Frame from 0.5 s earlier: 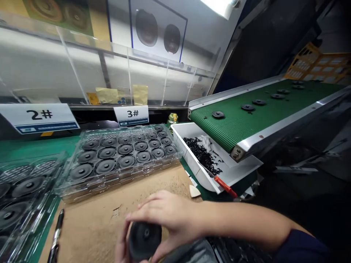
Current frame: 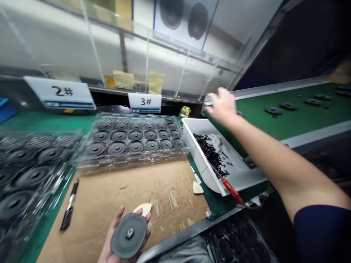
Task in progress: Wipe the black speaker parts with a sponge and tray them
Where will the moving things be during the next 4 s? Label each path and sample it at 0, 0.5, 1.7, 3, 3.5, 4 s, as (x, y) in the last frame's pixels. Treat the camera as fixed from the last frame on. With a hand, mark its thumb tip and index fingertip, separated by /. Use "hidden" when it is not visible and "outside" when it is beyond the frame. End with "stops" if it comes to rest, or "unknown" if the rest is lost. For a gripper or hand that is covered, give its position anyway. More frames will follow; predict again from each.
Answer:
black oval speaker part: (129, 249) outside (101, 255) outside outside outside
black oval speaker part: (239, 114) hidden (162, 185) stops
cream wedge sponge: (143, 209) (143, 209) (141, 212) outside (127, 248) (136, 218)

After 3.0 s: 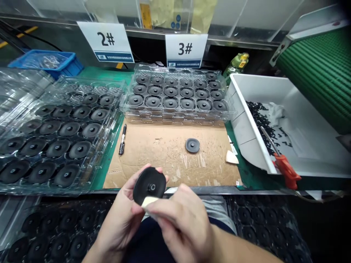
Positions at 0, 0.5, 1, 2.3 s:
black oval speaker part: (150, 187) (171, 202) (164, 196) (158, 205)
cream wedge sponge: (151, 203) (162, 176) (170, 157) (146, 187)
left hand: (148, 197)/(154, 166) (161, 199)/(170, 168) (150, 204)/(165, 172) (152, 202)/(161, 188)
right hand: (157, 206)/(142, 193) (189, 203)/(174, 192) (179, 170)/(166, 164) (171, 185)/(153, 184)

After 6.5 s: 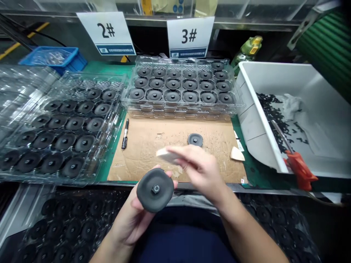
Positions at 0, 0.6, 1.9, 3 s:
black oval speaker part: (155, 190) (158, 184) hidden (149, 178)
cream wedge sponge: (167, 155) (143, 193) (133, 195) (164, 163)
left hand: (142, 198)/(158, 169) (146, 192)/(157, 168) unknown
right hand: (178, 167)/(164, 159) (180, 201)/(154, 190) (156, 213)/(136, 193) (175, 170)/(170, 168)

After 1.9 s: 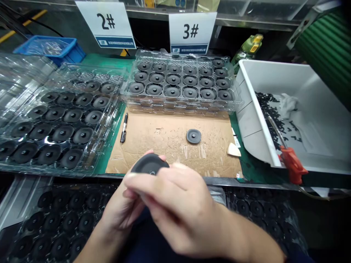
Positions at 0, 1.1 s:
cream wedge sponge: (133, 178) (163, 155)
right hand: (156, 195)/(136, 176) (174, 162)/(168, 160)

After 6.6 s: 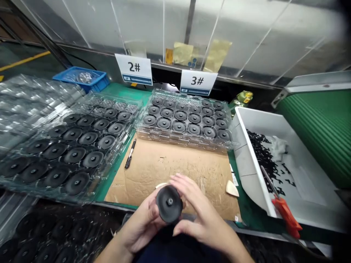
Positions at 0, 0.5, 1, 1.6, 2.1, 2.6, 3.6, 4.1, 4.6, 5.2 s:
black oval speaker part: (169, 204) (152, 180) (165, 195) (162, 201) (165, 207) (167, 213) (161, 203) (161, 202) (165, 198) (164, 193)
cream wedge sponge: (161, 186) (166, 185) (174, 185) (160, 205) (155, 219) (184, 178) (162, 219) (184, 196) (166, 197) (174, 198)
left hand: (161, 204)/(171, 185) (142, 180)/(149, 169) (158, 197)/(161, 178) (162, 211)/(163, 186) unknown
right hand: (175, 232)/(174, 182) (163, 203)/(158, 194) (180, 195)/(175, 182) (167, 217)/(160, 200) (178, 240)/(164, 228) (192, 187)/(183, 176) (177, 223)/(166, 212) (189, 196)/(184, 184) (192, 211)/(172, 205) (179, 197)/(174, 190)

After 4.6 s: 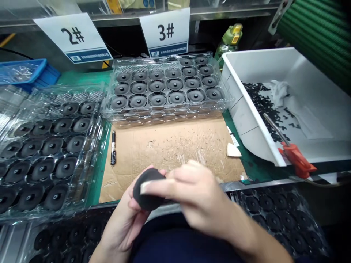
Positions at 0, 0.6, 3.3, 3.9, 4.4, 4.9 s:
black oval speaker part: (149, 189) (148, 183) (143, 200) (146, 196) (136, 199) (131, 203)
cream wedge sponge: (148, 188) (171, 180) (161, 164) (123, 196) (143, 212) (168, 163)
left hand: (144, 191)/(150, 172) (132, 187)/(148, 167) (121, 211)/(146, 176) (135, 202)/(148, 178) (128, 215)/(142, 176) (106, 212)/(137, 178)
right hand: (177, 201)/(146, 202) (175, 178)/(167, 172) (170, 167)/(155, 167) (155, 207)/(138, 187) (159, 224)/(136, 218) (173, 166)/(168, 156)

